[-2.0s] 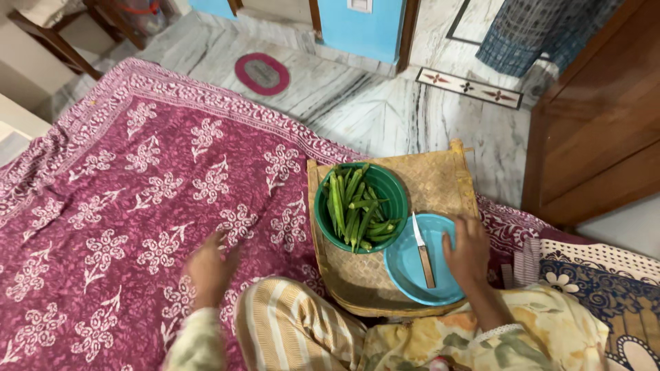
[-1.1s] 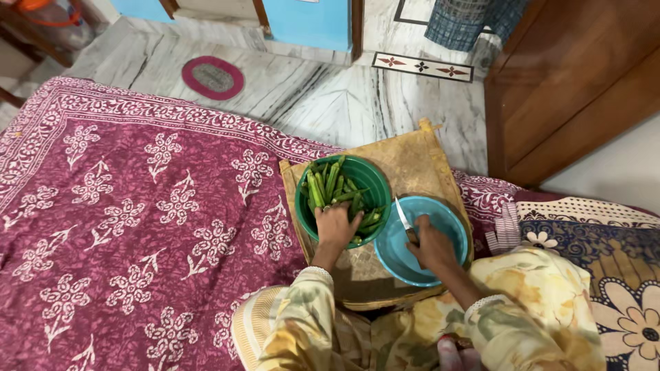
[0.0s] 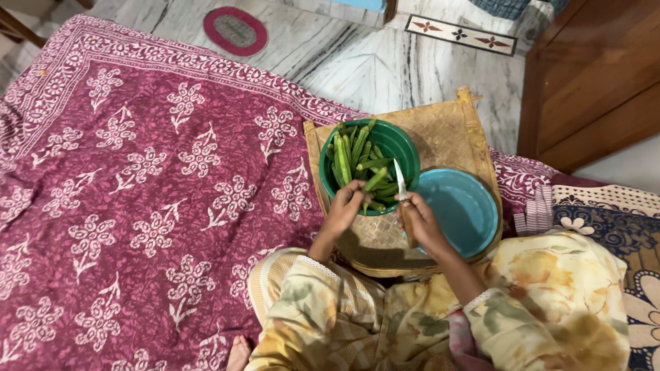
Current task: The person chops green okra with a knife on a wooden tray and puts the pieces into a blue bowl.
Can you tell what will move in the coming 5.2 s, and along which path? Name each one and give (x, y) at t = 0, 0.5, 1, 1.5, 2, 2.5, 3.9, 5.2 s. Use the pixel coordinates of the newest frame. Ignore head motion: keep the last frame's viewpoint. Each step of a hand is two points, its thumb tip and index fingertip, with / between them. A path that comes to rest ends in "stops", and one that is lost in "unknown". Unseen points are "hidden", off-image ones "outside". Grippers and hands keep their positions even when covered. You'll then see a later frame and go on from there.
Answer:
wooden-handled knife: (404, 202) (385, 212) (389, 216) (387, 226) (382, 247) (380, 263) (451, 212) (456, 223)
green okra pod: (373, 181) (368, 210) (370, 210) (370, 217) (367, 231) (357, 234) (430, 205) (425, 216)
left hand: (361, 191)/(369, 187) (367, 214)/(368, 211) (370, 216)/(372, 213) (369, 222)/(371, 216) (366, 239)/(368, 234) (360, 240)/(361, 235) (437, 214)/(437, 210) (310, 153)/(311, 148)
right hand: (406, 205)/(397, 200) (381, 212)/(380, 215) (380, 211)/(379, 218) (379, 221)/(381, 233) (380, 236)/(380, 255) (381, 237)/(378, 264) (451, 208)/(436, 217) (454, 214)/(448, 229)

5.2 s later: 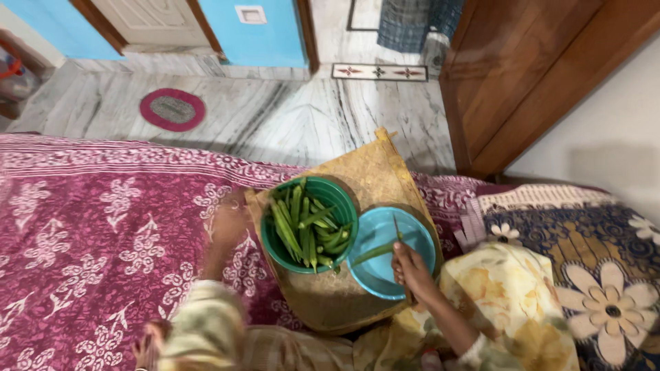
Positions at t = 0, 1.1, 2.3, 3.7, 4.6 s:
wooden-handled knife: (402, 254) (413, 253) (408, 253) (399, 249) (392, 235)
green okra pod: (373, 254) (384, 253) (381, 246) (376, 237) (372, 239)
left hand: (250, 219)/(251, 213) (114, 330)/(96, 331) (376, 252)/(378, 243) (370, 243)/(371, 236) (373, 243)/(374, 236)
right hand: (398, 246)/(397, 261) (409, 241)/(410, 258) (405, 237)/(410, 260) (393, 236)/(397, 253) (389, 232)/(389, 246)

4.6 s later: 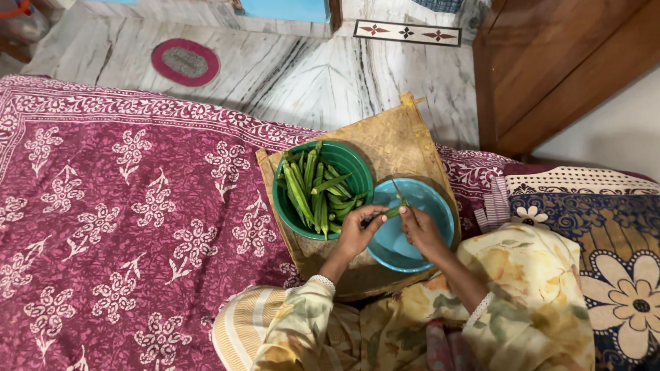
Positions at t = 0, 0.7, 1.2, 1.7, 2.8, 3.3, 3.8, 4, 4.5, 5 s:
wooden-handled knife: (406, 212) (410, 216) (407, 215) (408, 217) (414, 219) (441, 199) (444, 170) (434, 157) (423, 136) (395, 153)
green bowl of okra: (323, 190) (323, 190) (323, 190) (323, 190) (323, 190) (322, 190) (311, 190) (310, 188) (309, 194) (310, 189)
blue plastic bowl: (407, 225) (407, 225) (407, 225) (407, 225) (407, 225) (405, 227) (406, 199) (397, 173) (393, 175) (398, 170)
green okra pod: (385, 214) (386, 211) (384, 212) (383, 213) (366, 205) (264, 212) (261, 205) (258, 200) (253, 161) (377, 157)
left hand: (386, 219)/(388, 211) (385, 215)/(387, 208) (388, 216)/(388, 207) (387, 217)/(388, 209) (366, 208)/(366, 201) (287, 212)/(268, 214) (271, 203)/(260, 205) (267, 195)/(258, 194) (265, 167)/(258, 160) (376, 164)/(377, 158)
right hand: (404, 209)/(402, 223) (404, 210)/(404, 222) (405, 208)/(405, 226) (400, 209)/(394, 218) (409, 197)/(416, 220) (420, 210)/(430, 192) (436, 176)/(440, 171) (430, 160)/(436, 156) (410, 145)/(428, 135) (394, 154)/(389, 159)

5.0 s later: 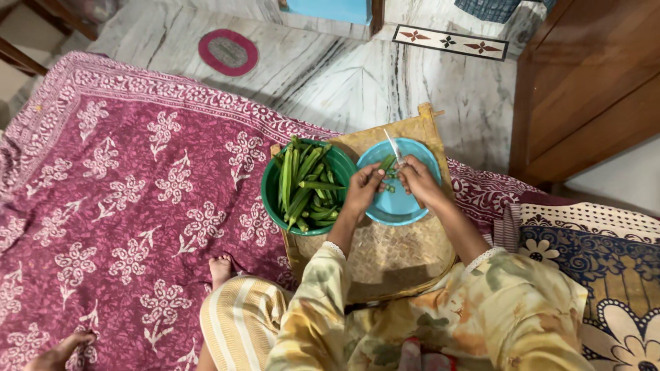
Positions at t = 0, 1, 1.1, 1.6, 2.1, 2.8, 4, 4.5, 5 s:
wooden-handled knife: (402, 165) (401, 169) (403, 168) (401, 177) (398, 171) (405, 180) stops
left hand: (381, 173)/(384, 167) (385, 170)/(388, 163) (384, 170)/(387, 163) (383, 174)/(388, 169) (383, 177)/(385, 168) (388, 176)/(389, 170) (393, 177)/(394, 171) (393, 177)/(394, 169) (390, 184)/(392, 174)
right hand: (401, 166)/(395, 170) (395, 164)/(401, 181) (397, 163)/(402, 182) (393, 172)/(389, 179) (392, 168)/(395, 187) (396, 172)/(391, 180) (398, 173)/(395, 186) stops

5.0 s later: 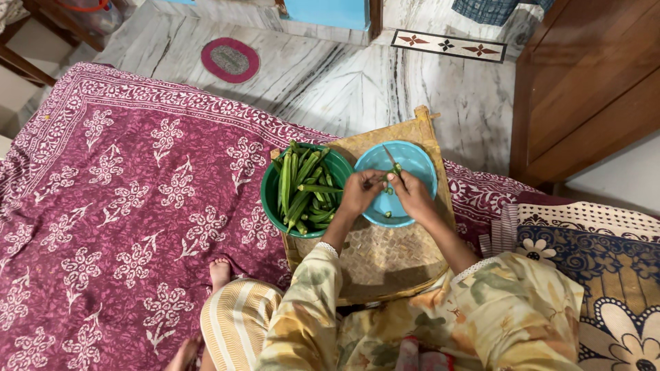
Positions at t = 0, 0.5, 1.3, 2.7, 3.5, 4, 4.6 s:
right hand: (390, 176)/(392, 183) (389, 177)/(396, 190) (391, 177)/(394, 188) (392, 178)/(390, 188) (392, 177)/(392, 185) (391, 180)/(391, 186) (395, 176)/(401, 197)

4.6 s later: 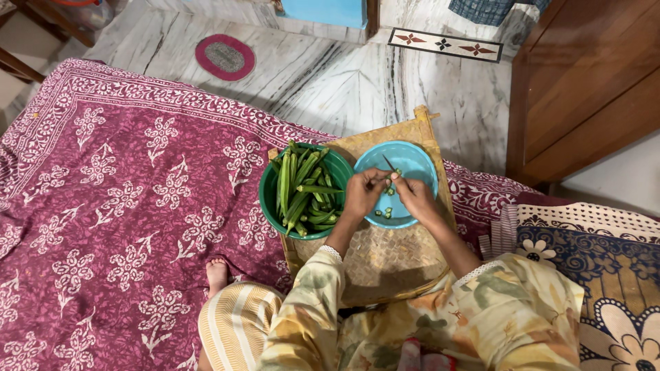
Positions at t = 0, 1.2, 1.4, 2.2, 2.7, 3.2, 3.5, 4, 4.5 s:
wooden-handled knife: (400, 178) (402, 180) (399, 178) (401, 179) (402, 185) (404, 185) (403, 188) (408, 188) (412, 189)
left hand: (388, 182)/(390, 174) (391, 181)/(386, 171) (390, 179)/(383, 173) (390, 178)/(380, 178) (393, 178)/(380, 180) (393, 178)/(380, 174) (393, 178)/(379, 178) (369, 209)/(363, 202) (341, 221)/(337, 216)
right hand: (394, 175)/(401, 197) (394, 178)/(394, 189) (394, 177)/(392, 190) (393, 176)/(395, 194) (396, 179)/(386, 185) (396, 178)/(388, 183) (397, 178)/(388, 188) (405, 172)/(403, 191) (421, 171)/(408, 190)

